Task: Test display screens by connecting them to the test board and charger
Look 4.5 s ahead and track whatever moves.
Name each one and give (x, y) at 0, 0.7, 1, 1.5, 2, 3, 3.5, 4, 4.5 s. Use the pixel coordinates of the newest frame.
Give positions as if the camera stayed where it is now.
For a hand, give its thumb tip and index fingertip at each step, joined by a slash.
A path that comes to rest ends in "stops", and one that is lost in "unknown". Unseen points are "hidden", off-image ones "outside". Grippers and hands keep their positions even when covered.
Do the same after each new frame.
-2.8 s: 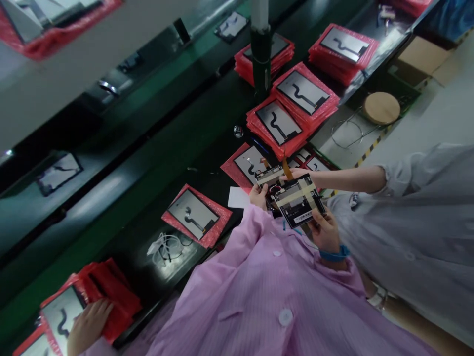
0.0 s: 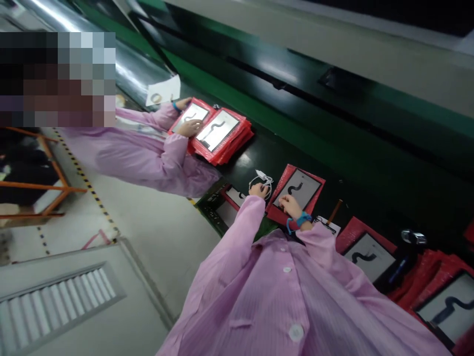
white charger with cable: (262, 180) (259, 183) (257, 182) (252, 181) (244, 185) (238, 182) (222, 191) (233, 191) (243, 192)
left hand: (267, 187)/(264, 189) (244, 192)/(245, 193) (246, 189)/(248, 191) (256, 180)/(258, 182) unknown
right hand: (276, 199)/(278, 201) (265, 177)/(265, 181) (262, 180)/(264, 180) (258, 191)/(260, 181) (255, 188)/(258, 188) (255, 184)/(256, 187) (247, 193)/(253, 201) (254, 194)/(256, 186) (253, 201)/(257, 207)

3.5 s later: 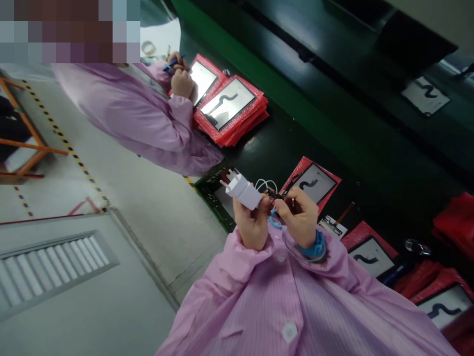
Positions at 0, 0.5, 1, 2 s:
white charger with cable: (246, 192) (256, 191) (267, 193) (269, 237)
left hand: (268, 198)/(253, 190) (268, 202)/(258, 194) (271, 207)/(266, 193) (273, 259)/(272, 230)
right hand: (276, 198)/(282, 207) (284, 200)/(287, 190) (278, 205)/(283, 213) (267, 255)/(272, 260)

